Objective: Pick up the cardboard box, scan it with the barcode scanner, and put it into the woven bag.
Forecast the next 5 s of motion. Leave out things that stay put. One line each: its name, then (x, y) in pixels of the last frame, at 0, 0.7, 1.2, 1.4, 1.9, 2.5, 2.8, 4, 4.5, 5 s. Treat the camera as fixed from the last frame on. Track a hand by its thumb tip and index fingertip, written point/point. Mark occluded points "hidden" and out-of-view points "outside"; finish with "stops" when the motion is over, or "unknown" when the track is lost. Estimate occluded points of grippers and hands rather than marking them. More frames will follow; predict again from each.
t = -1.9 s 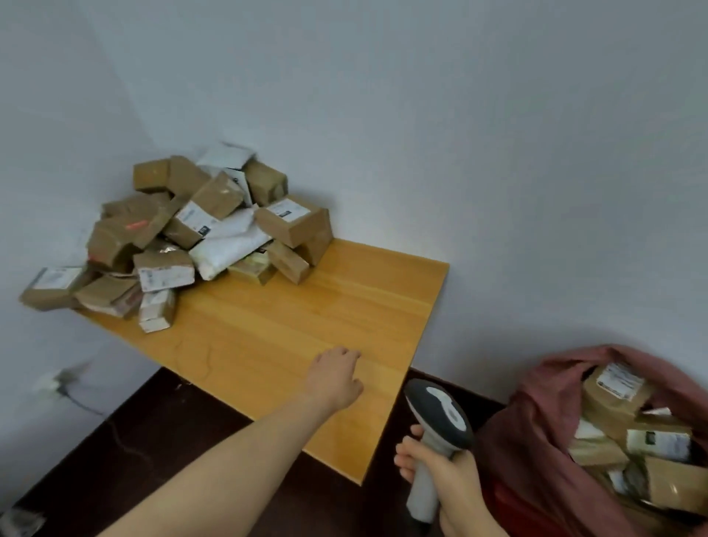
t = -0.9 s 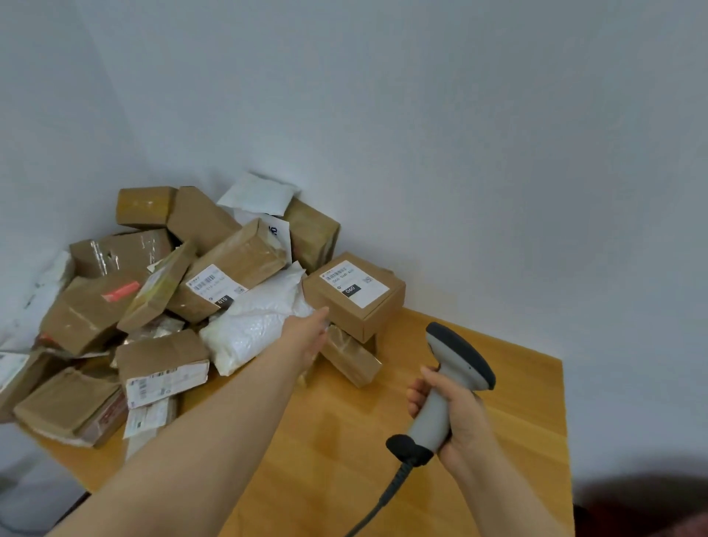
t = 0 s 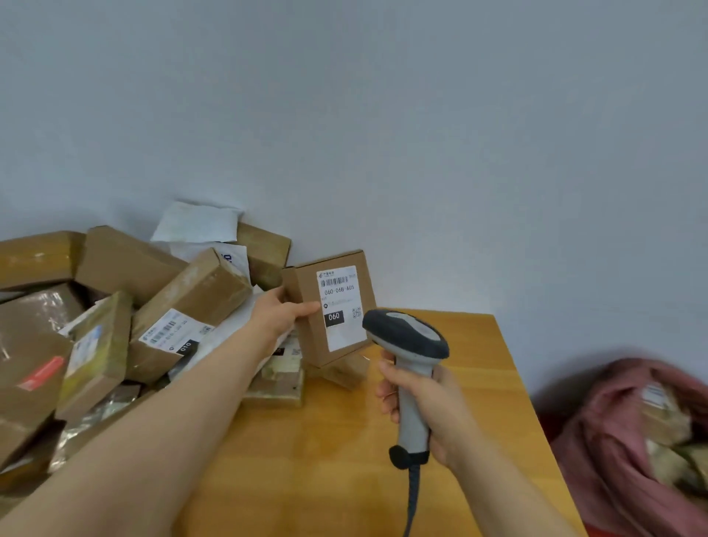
gray and black barcode scanner: (412, 371) (449, 429) (462, 443) (488, 441) outside outside outside outside outside outside
flat cardboard box with 060 label: (331, 307) (339, 337) (341, 342) (368, 347) (609, 477) outside outside outside outside outside
pink woven bag: (636, 454) (636, 454) (636, 454) (636, 454) (636, 454) (636, 454) (636, 454) outside (699, 448) (679, 448)
left hand: (318, 305)/(307, 289) (323, 335)/(306, 309) (328, 339)/(309, 311) (348, 335)/(335, 325) (581, 436)/(563, 434) outside outside outside (675, 419)/(642, 382) (644, 408)/(631, 401)
right hand: (373, 367)/(375, 366) (400, 434)/(413, 435) (413, 442)/(427, 448) (441, 428)/(448, 428) outside outside outside outside outside outside

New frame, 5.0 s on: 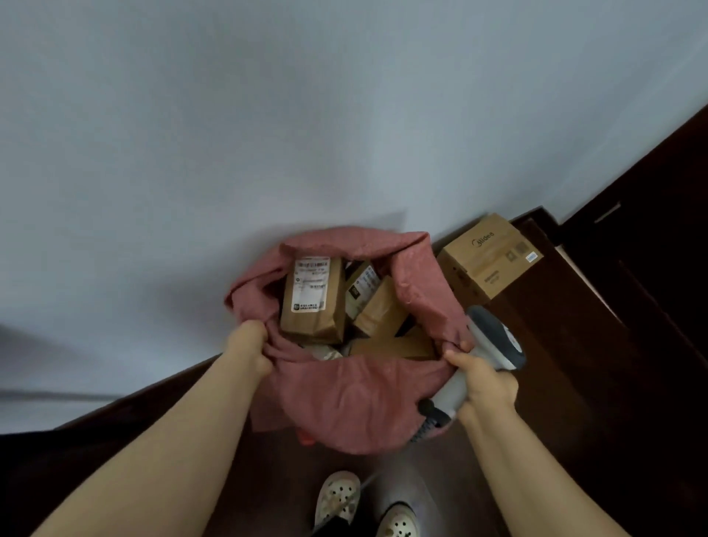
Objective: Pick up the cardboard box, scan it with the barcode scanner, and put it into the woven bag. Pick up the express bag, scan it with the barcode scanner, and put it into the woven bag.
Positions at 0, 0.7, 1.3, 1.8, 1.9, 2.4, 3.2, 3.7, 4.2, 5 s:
gray and black barcode scanner: (476, 365) (462, 324) (451, 386) (450, 402) (453, 404) (425, 511) hidden hidden outside hidden
pink woven bag: (348, 338) (334, 335) (321, 353) stops
left hand: (264, 339)/(267, 322) (230, 294)/(229, 305) (237, 355)/(213, 347) (252, 352)/(193, 310) (259, 354)/(210, 309) (224, 441)/(219, 395) unknown
right hand: (442, 352)/(458, 348) (424, 313)/(448, 313) (418, 376)/(440, 378) (415, 397)/(441, 392) (417, 399)/(444, 394) (380, 505)/(397, 503) unknown

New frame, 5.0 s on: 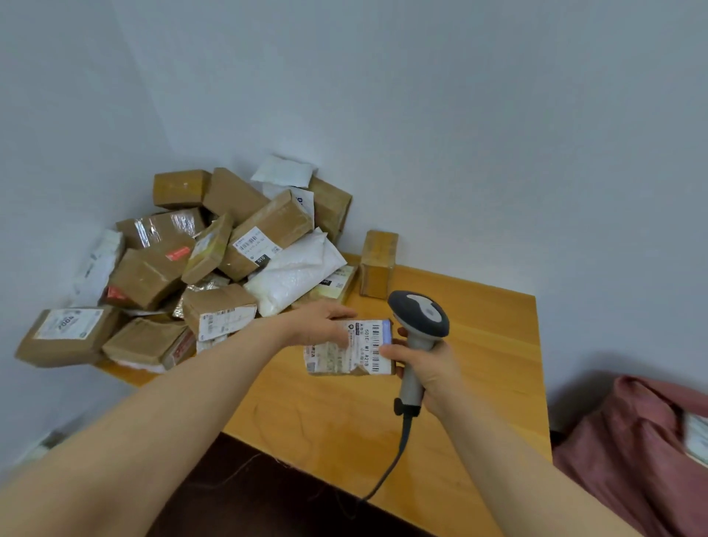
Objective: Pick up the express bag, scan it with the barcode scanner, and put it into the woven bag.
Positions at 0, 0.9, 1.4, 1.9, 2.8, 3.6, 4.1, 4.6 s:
gray and black barcode scanner: (418, 343) (385, 339) (387, 326) (392, 331) (664, 468) outside outside outside
small cardboard box with blue-marked label: (348, 347) (310, 277) (310, 285) (316, 293) (554, 374) outside outside outside
left hand: (349, 343)/(362, 318) (303, 289)/(306, 280) (304, 297)/(308, 286) (311, 305)/(314, 293) (536, 391)/(543, 381) outside outside (680, 504)/(668, 481)
right hand: (376, 352)/(391, 337) (351, 340)/(359, 347) (351, 322)/(362, 333) (356, 327)/(367, 339) (621, 439)/(626, 453) outside outside outside

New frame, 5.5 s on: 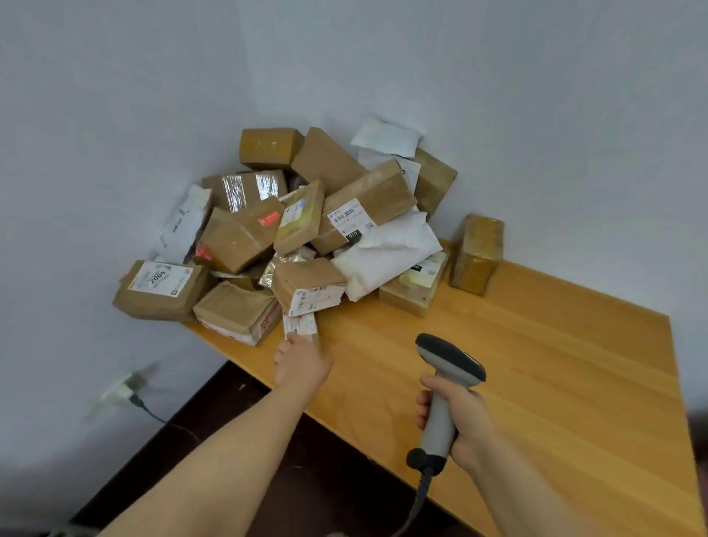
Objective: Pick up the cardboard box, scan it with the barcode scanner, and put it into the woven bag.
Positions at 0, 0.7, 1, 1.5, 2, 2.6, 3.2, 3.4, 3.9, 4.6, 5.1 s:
gray and black barcode scanner: (446, 390) (484, 423) (578, 490) (647, 486) outside outside outside outside outside outside outside
narrow cardboard box with red-marked label: (300, 329) (369, 373) (417, 398) (526, 414) (595, 397) (560, 342) (530, 328) (528, 328) (539, 340) outside outside
left hand: (333, 356)/(289, 337) (398, 385)/(350, 382) (458, 429)/(419, 415) (553, 485)/(531, 440) (557, 464)/(566, 377) (537, 366)/(537, 314) (504, 339)/(518, 298) (502, 339)/(516, 298) (513, 347)/(527, 309) outside outside
right hand: (415, 383)/(418, 390) (453, 414)/(457, 423) (537, 475)/(543, 485) (598, 461)/(608, 465) (682, 425)/(702, 436) (665, 442)/(662, 455) (650, 464)/(680, 479) (648, 468)/(678, 483) (651, 470)/(678, 486) outside outside

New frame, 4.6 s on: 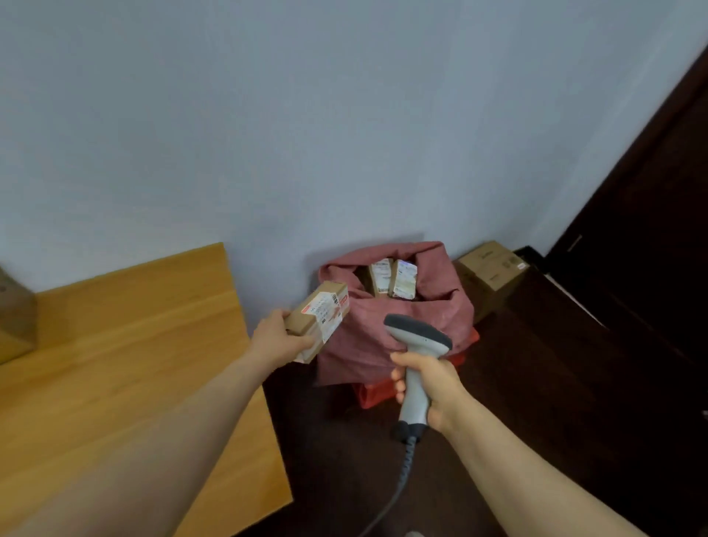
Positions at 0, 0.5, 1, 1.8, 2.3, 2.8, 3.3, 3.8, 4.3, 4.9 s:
gray and black barcode scanner: (418, 365) (490, 317) (474, 296) (468, 307) (334, 471) outside outside outside outside outside
narrow cardboard box with red-marked label: (319, 319) (408, 281) (409, 301) (402, 296) stops
left hand: (309, 342)/(290, 317) (397, 287)/(391, 267) (408, 285)/(412, 282) (385, 292)/(385, 276) (227, 479)/(221, 439) outside outside outside outside outside
right hand: (387, 364)/(390, 364) (467, 316)/(471, 317) (455, 295)/(459, 296) (445, 306)/(451, 309) (299, 491)/(304, 491) outside outside outside outside outside

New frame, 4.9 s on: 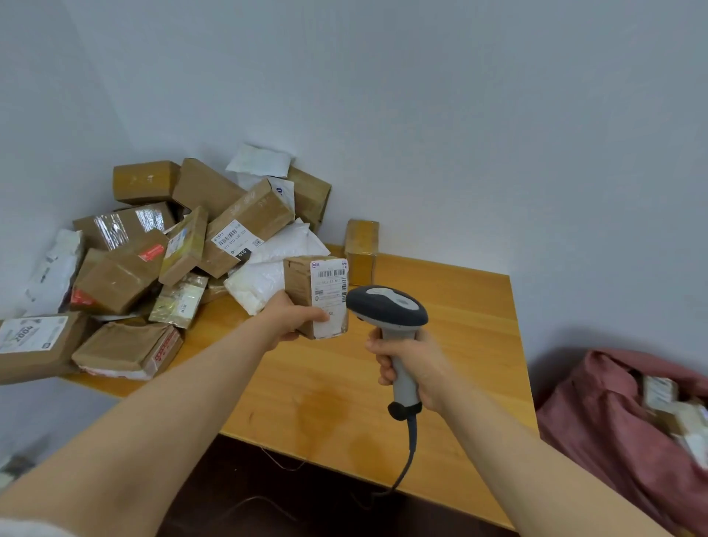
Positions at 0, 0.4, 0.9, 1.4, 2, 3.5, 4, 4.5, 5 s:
gray and black barcode scanner: (398, 338) (403, 336) (405, 337) (493, 391) outside outside outside outside outside
small cardboard box with large white label: (316, 296) (317, 302) (324, 304) (417, 335) outside (677, 421) (626, 390) stops
pink woven bag: (628, 432) (628, 432) (628, 432) (628, 432) (628, 432) (697, 415) (700, 407) outside outside
left hand: (328, 317)/(309, 302) (328, 323)/(312, 304) (333, 324)/(318, 307) (422, 346)/(412, 346) outside (634, 364)/(627, 369) (629, 376)/(618, 371) (633, 392)/(601, 378) (628, 477)/(613, 428)
right hand: (364, 345)/(374, 348) (369, 347)/(384, 345) (372, 346)/(387, 346) (461, 373)/(471, 372) outside outside outside outside outside

